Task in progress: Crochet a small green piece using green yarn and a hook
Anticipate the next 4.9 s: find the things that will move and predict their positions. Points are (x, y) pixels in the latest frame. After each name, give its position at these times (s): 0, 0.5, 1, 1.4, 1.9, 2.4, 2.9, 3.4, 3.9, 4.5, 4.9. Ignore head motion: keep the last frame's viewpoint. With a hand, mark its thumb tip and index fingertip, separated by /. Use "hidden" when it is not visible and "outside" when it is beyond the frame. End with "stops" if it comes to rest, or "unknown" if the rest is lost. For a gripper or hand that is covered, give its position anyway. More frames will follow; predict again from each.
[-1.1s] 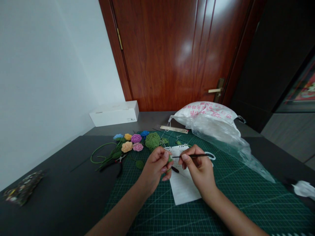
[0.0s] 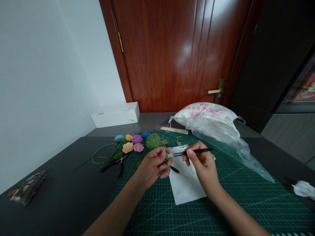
black tweezers: (193, 152) (191, 154) (190, 153) (188, 160) (192, 153) (191, 153) (189, 155) (192, 155) (189, 154) (188, 157) (191, 154)
small green crochet piece: (168, 157) (169, 159) (170, 160) (173, 166) (170, 159) (171, 160) (172, 161) (171, 159) (173, 163) (171, 161) (169, 156)
left hand: (170, 152)/(170, 155) (171, 153)/(171, 158) (172, 155)/(171, 159) (176, 161)/(171, 163) (173, 155)/(170, 156) (174, 158)/(171, 158) (175, 158)/(173, 159) (174, 155)/(171, 157) (175, 162)/(171, 160) (172, 154)/(173, 159) (171, 153)/(170, 156)
right hand: (186, 149)/(188, 156) (182, 152)/(186, 159) (183, 149)/(187, 158) (177, 158)/(180, 166) (186, 149)/(189, 157) (183, 150)/(187, 158) (181, 154)/(183, 162) (183, 152)/(185, 160) (179, 153)/(183, 160) (180, 155)/(182, 163) (184, 152)/(185, 159)

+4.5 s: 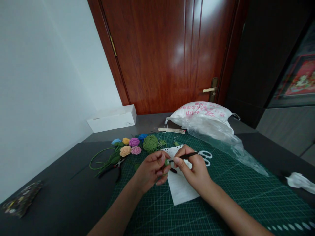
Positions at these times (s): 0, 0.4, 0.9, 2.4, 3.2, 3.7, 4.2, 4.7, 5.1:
left hand: (168, 156)/(169, 160) (166, 155)/(166, 157) (167, 156)/(167, 158) (168, 157)/(168, 157) (172, 163)/(170, 163) (168, 156)/(170, 162) (168, 157)/(169, 161) (168, 157)/(168, 160) (169, 162)/(168, 161)
right hand: (176, 156)/(178, 163) (179, 153)/(181, 159) (180, 151)/(182, 158) (179, 154)/(179, 159) (172, 161)/(175, 170) (177, 155)/(178, 162) (178, 154)/(179, 161) (179, 154)/(181, 160) (179, 150)/(183, 158)

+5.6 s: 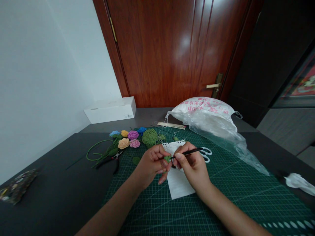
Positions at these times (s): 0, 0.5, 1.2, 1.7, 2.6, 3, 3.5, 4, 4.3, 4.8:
black tweezers: (186, 153) (185, 153) (187, 152) (185, 152) (181, 158) (184, 155) (184, 155) (185, 158) stops
small green crochet piece: (167, 159) (166, 160) (165, 155) (167, 160) (166, 154) (170, 151) stops
left hand: (173, 164)/(168, 158) (168, 152)/(168, 158) (167, 151)/(167, 153) (171, 155)/(168, 158) (167, 147)/(168, 155) (170, 152)/(167, 150) (168, 154)/(169, 147) (170, 159)/(169, 151) (171, 160)/(169, 153) (170, 158)/(171, 155)
right hand: (176, 152)/(177, 160) (175, 152)/(176, 159) (179, 150)/(180, 157) (174, 151)/(177, 160) (168, 156)/(167, 151) (170, 152)/(167, 149) (171, 152)/(170, 151) (171, 155)/(172, 156) (171, 156)/(171, 155) (171, 156)/(169, 153)

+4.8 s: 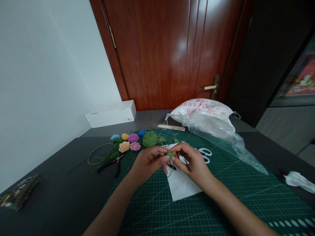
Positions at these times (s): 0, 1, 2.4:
left hand: (171, 160)/(172, 156) (171, 154)/(170, 162) (170, 153)/(173, 150)
right hand: (172, 158)/(170, 154) (170, 158)/(168, 153) (172, 151)/(173, 158)

